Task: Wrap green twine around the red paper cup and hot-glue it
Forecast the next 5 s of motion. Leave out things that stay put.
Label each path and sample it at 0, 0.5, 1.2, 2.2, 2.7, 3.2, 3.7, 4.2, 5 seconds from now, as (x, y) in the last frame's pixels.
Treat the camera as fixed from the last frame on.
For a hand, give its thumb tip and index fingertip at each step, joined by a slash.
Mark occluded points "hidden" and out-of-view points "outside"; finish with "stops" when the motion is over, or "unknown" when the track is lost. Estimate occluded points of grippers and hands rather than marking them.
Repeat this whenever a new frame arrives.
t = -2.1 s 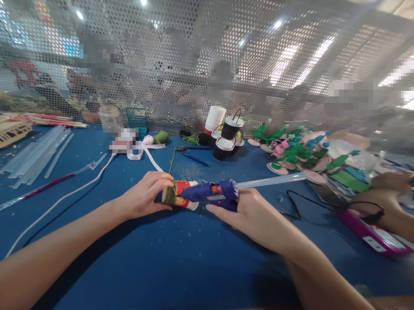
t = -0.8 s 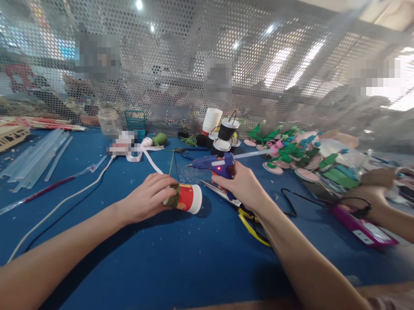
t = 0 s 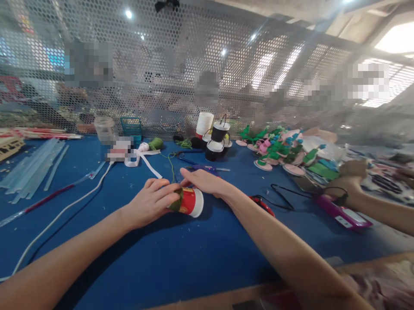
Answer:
green twine strand: (173, 171) (174, 172) (176, 174) (178, 176) (182, 174) (182, 177) (179, 179) stops
left hand: (176, 203)/(177, 199) (172, 199)/(178, 200) (174, 199)/(178, 198) (179, 207)/(179, 186) (178, 207)/(173, 188) (180, 211)/(176, 190) (180, 214)/(178, 190) (179, 213)/(179, 189) (179, 213)/(183, 188)
right hand: (180, 170)/(185, 188) (174, 181)/(174, 183) (173, 184)/(175, 185) (178, 174)/(179, 179) (182, 169)/(183, 173) (180, 171)/(182, 176) (177, 176)/(180, 180) (176, 180)/(179, 183) (177, 183)/(181, 187)

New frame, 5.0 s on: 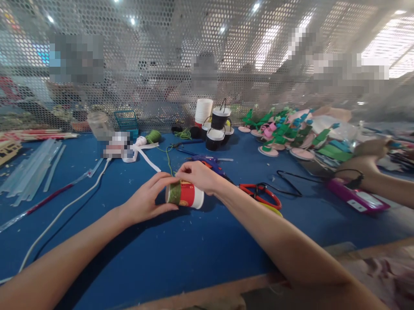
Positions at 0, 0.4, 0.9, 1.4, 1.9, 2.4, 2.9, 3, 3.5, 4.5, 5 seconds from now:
red and white paper cup: (186, 195) (186, 192) (183, 187) (188, 197) (189, 199) (189, 197) (187, 192) (186, 193) (184, 191) stops
blue hot glue gun: (211, 162) (211, 162) (211, 162) (211, 162) (211, 162) (211, 162) (208, 161) (207, 159) (209, 159) (211, 159) (209, 176)
green twine strand: (172, 172) (167, 163) stops
left hand: (178, 206)/(180, 181) (177, 201)/(176, 176) (177, 202)/(173, 171) (180, 207)/(181, 180) (179, 210)/(186, 185) (180, 209)/(180, 188) (177, 205)/(176, 185) (177, 206)/(176, 185) (177, 204)/(172, 183) (180, 202)/(172, 185) (176, 201)/(171, 182)
right hand: (175, 176)/(179, 180) (177, 165)/(181, 176) (181, 188)/(180, 174) (185, 175)/(180, 189) (191, 166)/(171, 184) (205, 153)/(201, 163) (211, 169)/(212, 169) (211, 166)/(211, 161) (205, 174)/(205, 173) (203, 176)/(203, 180) (205, 189)/(213, 193)

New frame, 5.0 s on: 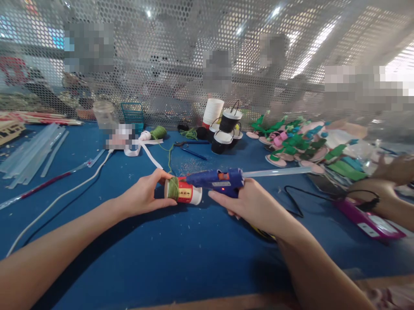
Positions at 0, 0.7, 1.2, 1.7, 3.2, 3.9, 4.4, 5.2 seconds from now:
left hand: (175, 201)/(173, 180) (175, 200)/(171, 181) (175, 200)/(171, 180) (173, 202)/(173, 181) (172, 201)/(174, 186) (171, 201)/(174, 189) (172, 201)/(173, 186) (173, 199)/(170, 177)
right hand: (208, 192)/(216, 198) (212, 195)/(217, 203) (213, 198)/(222, 207) (214, 197)/(228, 208) (215, 192)/(224, 204) (215, 190)/(225, 202) (216, 193)/(228, 204) (215, 200)/(228, 208)

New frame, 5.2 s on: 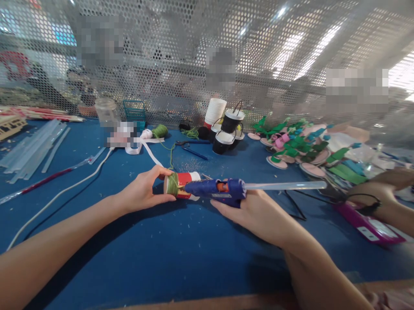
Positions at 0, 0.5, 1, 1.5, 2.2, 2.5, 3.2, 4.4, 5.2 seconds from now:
red and white paper cup: (182, 185) (183, 187) (186, 190) (182, 182) (185, 188) (187, 192) (194, 195) (197, 209) (200, 210)
blue hot glue gun: (219, 189) (222, 184) (221, 180) (222, 151) (216, 160) (213, 163) stops
green twine strand: (171, 158) (171, 158) (171, 158) (171, 158) (171, 158) (171, 161) (185, 169) (195, 172) (193, 175)
left hand: (174, 197)/(171, 176) (173, 200)/(173, 180) (172, 201)/(175, 187) (171, 195)/(171, 179) (172, 200)/(175, 185) (174, 205)/(176, 188) (179, 211)/(180, 179) (184, 223)/(184, 196) (185, 226)/(185, 198)
right hand: (215, 200)/(228, 208) (218, 194)/(221, 205) (214, 191)/(223, 200) (216, 162)/(221, 163) (190, 157)/(194, 169) (167, 167)/(168, 175) (184, 162)/(183, 168) (192, 156)/(191, 165) (190, 158)/(189, 167)

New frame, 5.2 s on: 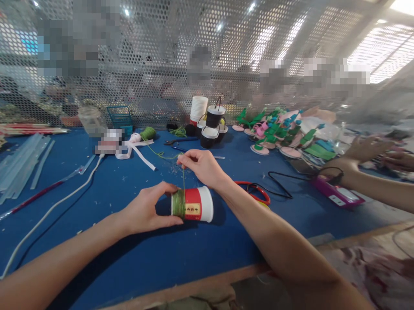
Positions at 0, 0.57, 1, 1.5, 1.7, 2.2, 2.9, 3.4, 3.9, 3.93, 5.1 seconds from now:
red and white paper cup: (192, 203) (192, 201) (192, 202) (190, 201) (181, 183) (177, 180) (174, 182) (174, 188) stops
green twine strand: (183, 172) (180, 172) (173, 170) (171, 168) (159, 159) stops
left hand: (180, 220)/(178, 195) (179, 219)/(181, 195) (178, 218)/(181, 200) (178, 217)/(178, 196) (173, 200)/(164, 179) (170, 196)/(162, 171) (167, 201)/(167, 172) (164, 204)/(170, 178) (163, 210)/(165, 181) (163, 210)/(164, 182) (161, 200)/(163, 179)
right hand: (178, 157)/(178, 165) (175, 163)/(177, 171) (173, 171)/(177, 180) (173, 165)/(176, 175) (184, 147)/(182, 156) (176, 165)/(175, 165) (175, 183)/(177, 169) (173, 189)/(171, 174) (172, 195)/(171, 177) (172, 195)/(171, 177) (202, 167)/(206, 168)

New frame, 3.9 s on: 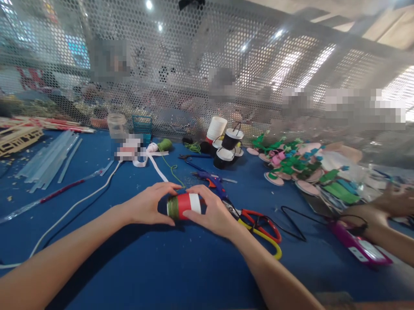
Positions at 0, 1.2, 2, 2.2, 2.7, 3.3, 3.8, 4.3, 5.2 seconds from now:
red and white paper cup: (184, 205) (185, 201) (184, 198) (184, 198) (181, 196) stops
blue hot glue gun: (212, 181) (213, 180) (217, 189) (217, 192) (215, 193) (213, 197) (212, 201) stops
left hand: (174, 225)/(178, 196) (173, 213)/(177, 193) (173, 208)/(179, 190) stops
right hand: (185, 212)/(186, 193) (214, 186)/(219, 188) (207, 198)/(216, 210) (206, 200)/(216, 214) (204, 197)/(212, 211) (204, 204)/(201, 204) (205, 210)/(209, 210) (205, 211)/(214, 217) (206, 210)/(213, 216)

